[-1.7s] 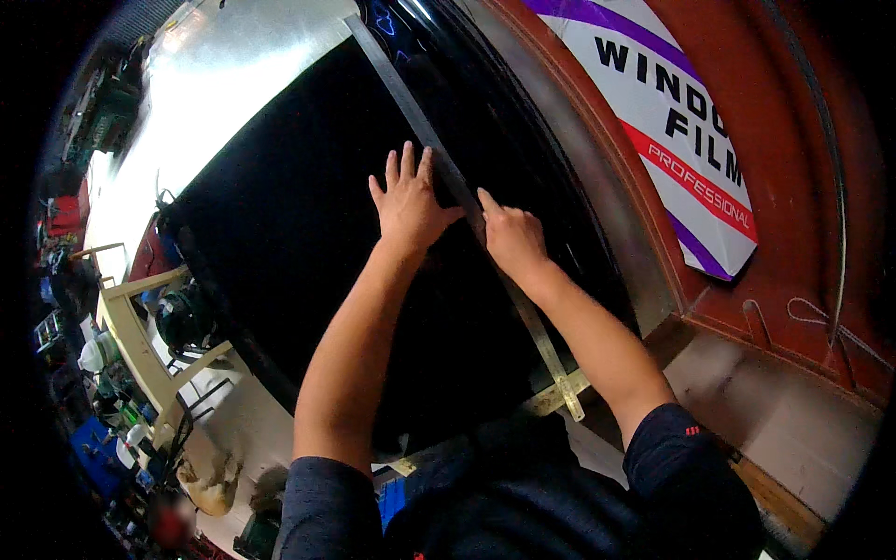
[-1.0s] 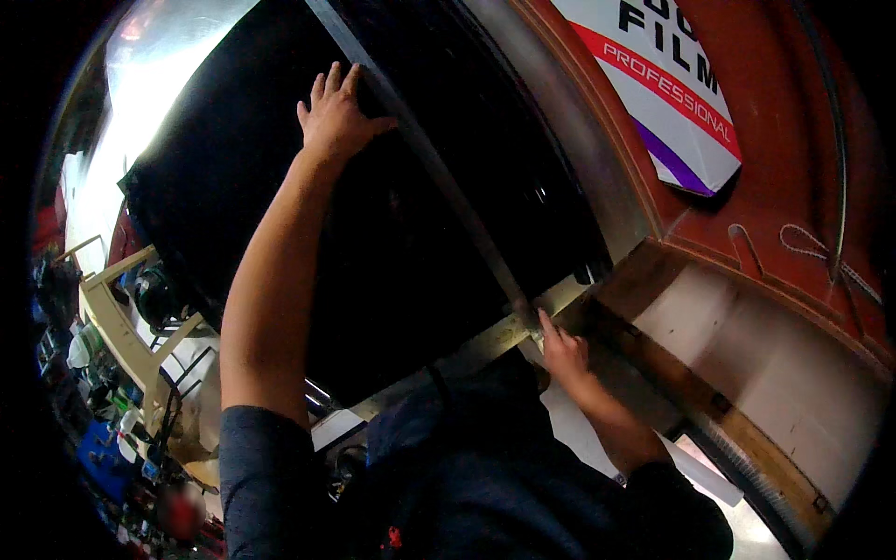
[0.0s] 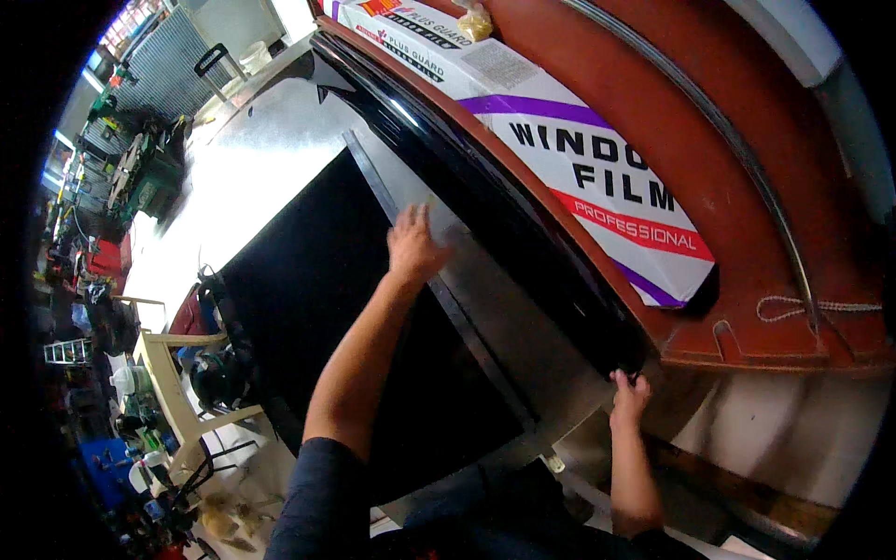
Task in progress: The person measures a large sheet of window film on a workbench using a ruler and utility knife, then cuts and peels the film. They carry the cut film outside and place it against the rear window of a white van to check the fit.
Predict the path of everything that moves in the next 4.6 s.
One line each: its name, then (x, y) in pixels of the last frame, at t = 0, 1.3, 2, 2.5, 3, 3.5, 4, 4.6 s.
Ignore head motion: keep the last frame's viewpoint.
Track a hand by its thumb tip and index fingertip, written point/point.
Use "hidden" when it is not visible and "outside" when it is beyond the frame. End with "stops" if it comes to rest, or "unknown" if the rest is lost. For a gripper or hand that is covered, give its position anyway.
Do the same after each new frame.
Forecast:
cut sheet of dark window film: (357, 315) (357, 315) (375, 341) (326, 443) (289, 543) outside outside outside
slim black utility knife: (629, 378) (395, 63) (447, 298) (444, 287) (290, 388) (245, 462) (200, 532) (186, 550)
roll of dark window film: (497, 196) (431, 166) (431, 166) (431, 166) (431, 166) (431, 166) hidden hidden
crumpled yellow cloth: (475, 21) (381, 89) (386, 142) (386, 142) (386, 142) (386, 142) hidden hidden
left hand: (452, 246)/(421, 205) (453, 278)/(428, 244) (329, 472)/(328, 476) outside/(258, 558) outside unknown
right hand: (620, 371)/(625, 369) (386, 85)/(388, 77) (464, 302)/(450, 283) (449, 295)/(441, 277) (295, 396)/(288, 384) (254, 471)/(252, 466) (214, 545)/(202, 535) (184, 547)/(185, 548)

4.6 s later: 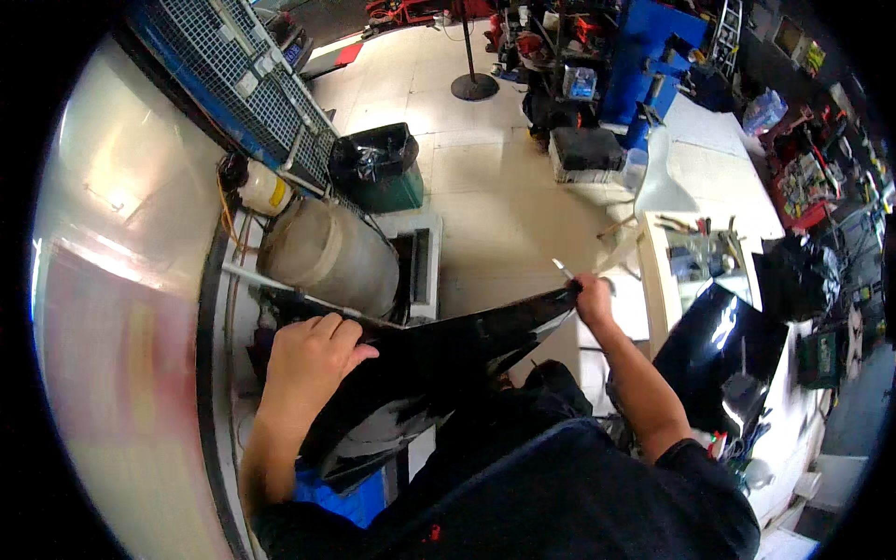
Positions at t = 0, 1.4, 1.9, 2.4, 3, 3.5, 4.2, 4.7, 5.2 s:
cut sheet of dark window film: (427, 371) (379, 5) outside outside outside outside outside (282, 4) (256, 19)
slim black utility knife: (567, 274) outside outside outside outside outside hidden hidden hidden
left hand: (373, 355)/(351, 344) (332, 29)/(324, 29) (324, 18)/(317, 21) (326, 1)/(320, 2) outside outside outside (265, 3)/(261, 7) (240, 19)/(237, 22)
right hand: (575, 287)/(572, 284) outside outside outside outside outside outside outside outside

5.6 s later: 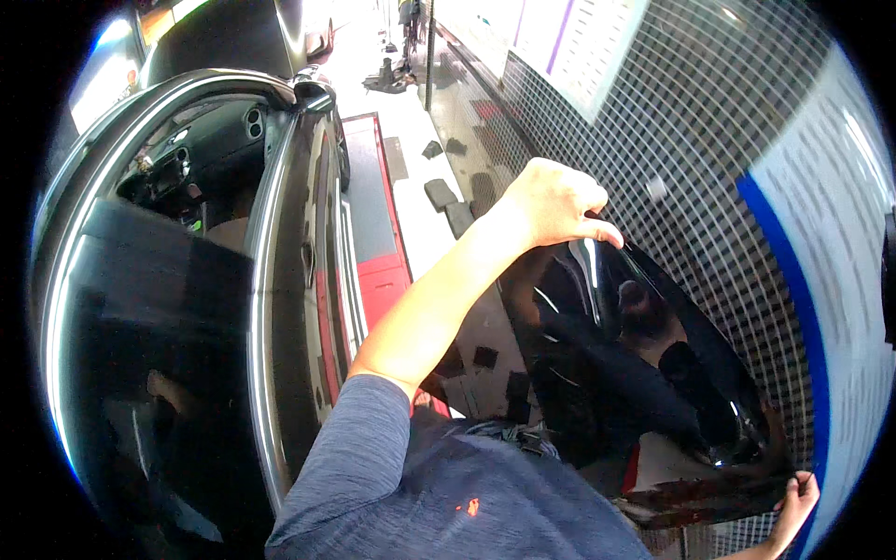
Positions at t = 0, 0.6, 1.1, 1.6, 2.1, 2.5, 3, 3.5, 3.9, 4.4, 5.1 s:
cut sheet of dark window film: (630, 378) (502, 108) (453, 41) (410, 18) (380, 9) (351, 3) (327, 0) (303, 2) (286, 7) (258, 19) (223, 36)
slim black utility knife: hidden hidden hidden outside outside outside outside outside outside (275, 7) (231, 27)
left hand: (619, 250)/(580, 213) (488, 43)/(472, 40) (447, 8)/(437, 7) outside/(394, 0) outside outside (304, 1)/(297, 3) (280, 6)/(275, 8) (265, 12)/(259, 15) (240, 26)/(235, 29) (208, 44)/(205, 46)
right hand: (797, 479)/(798, 477) (702, 167)/(704, 169) (572, 39)/(575, 41) outside/(495, 2) outside outside outside outside outside (274, 9)/(273, 9) (233, 28)/(232, 28)

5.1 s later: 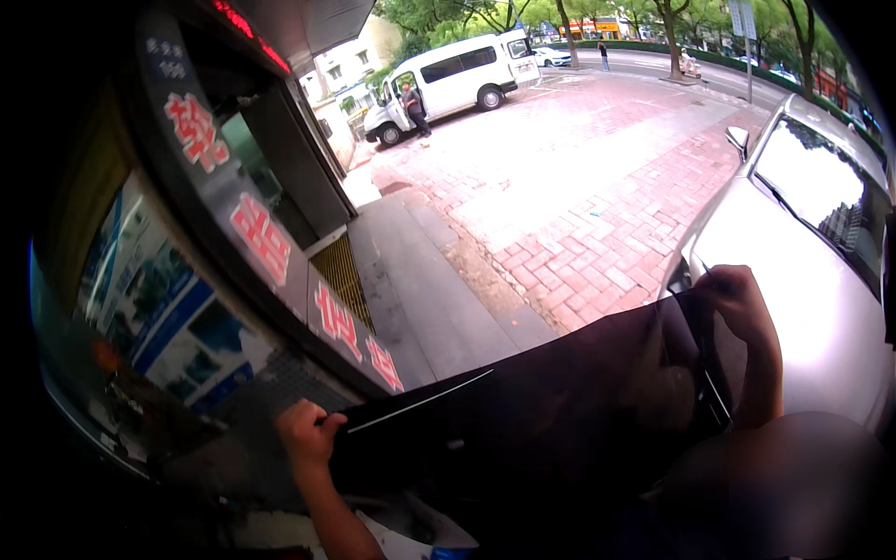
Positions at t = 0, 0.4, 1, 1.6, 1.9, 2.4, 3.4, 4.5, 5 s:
cut sheet of dark window film: (532, 427) (513, 230) (508, 151) (495, 112) (500, 104) (505, 92) (512, 84) (516, 74) (522, 68)
slim black utility knife: (704, 269) (605, 172) (568, 134) (553, 111) (550, 104) (543, 93) (531, 78) (532, 70) (542, 69)
left hand: (351, 418)/(319, 424) (397, 262)/(373, 274) (443, 169)/(427, 178) (465, 137)/(455, 141) (474, 124)/(465, 127) (483, 112)/(476, 115) (491, 100)/(487, 102) (503, 90)/(501, 91) (514, 83)/(511, 84)
right hand: (705, 296)/(702, 294) (603, 186)/(602, 186) (568, 139)/(567, 139) (552, 114)/(551, 115) (548, 107)/(547, 107) (542, 95)/(542, 95) (531, 79)/(531, 79) (532, 71)/(533, 70) (542, 69)/(542, 68)

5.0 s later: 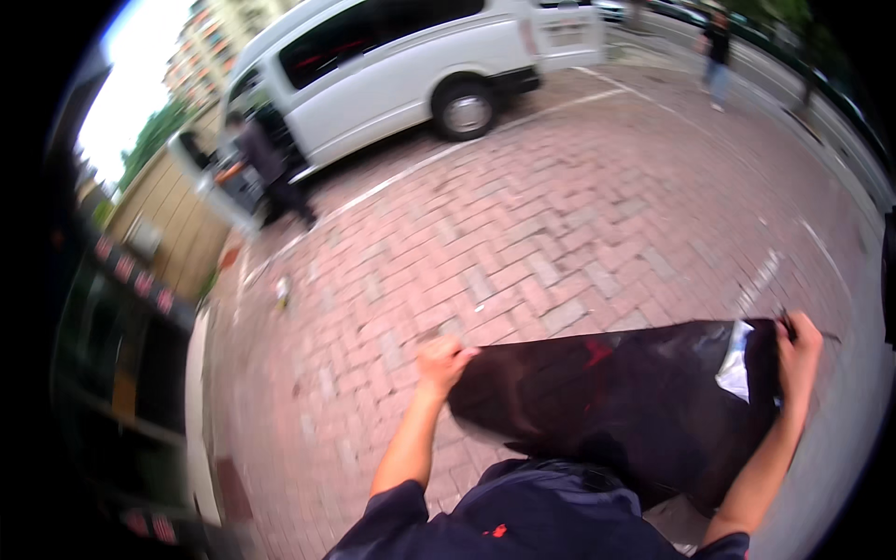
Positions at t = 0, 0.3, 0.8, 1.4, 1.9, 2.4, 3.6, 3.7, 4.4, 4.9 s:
cut sheet of dark window film: (616, 399) (653, 279) (654, 178) (669, 104) (672, 66) (665, 43) (586, 12) stops
slim black utility knife: (787, 323) (747, 163) (696, 76) (703, 55) (702, 40) (705, 37) (652, 24) (637, 24) (572, 27) (513, 58)
left hand: (483, 350)/(458, 356) (539, 213)/(518, 221) (569, 122)/(556, 127) (624, 67)/(616, 69) (643, 54)/(637, 56) (654, 41)/(648, 41) (637, 33)/(636, 31) (622, 42)/(621, 42) (572, 59)/(571, 62) (580, 59)/(581, 61)
right hand: (783, 326)/(788, 324) (749, 191)/(753, 187) (705, 98)/(707, 96) (711, 68)/(713, 69) (711, 52)/(713, 53) (712, 45)/(713, 46) (658, 30)/(658, 30) (644, 30)/(644, 31) (576, 31)/(575, 33) (517, 59)/(515, 60)

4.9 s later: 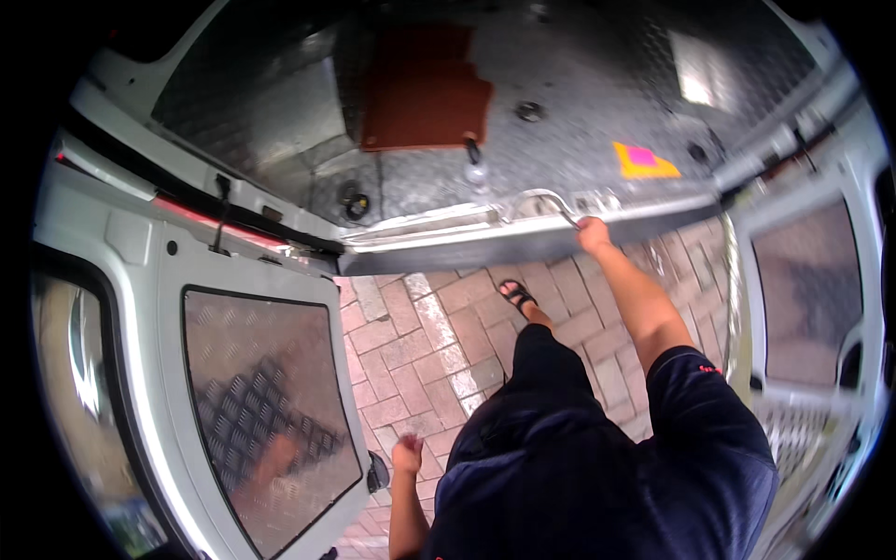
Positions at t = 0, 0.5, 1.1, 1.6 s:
slim black utility knife: (568, 218) (544, 163) stops
left hand: (420, 440)/(413, 435) (469, 432)/(460, 432) (469, 433)/(461, 436) (474, 449)/(467, 451)
right hand: (579, 235)/(579, 226) (545, 272)/(536, 261) (561, 287)/(545, 278) (535, 295)/(520, 289)

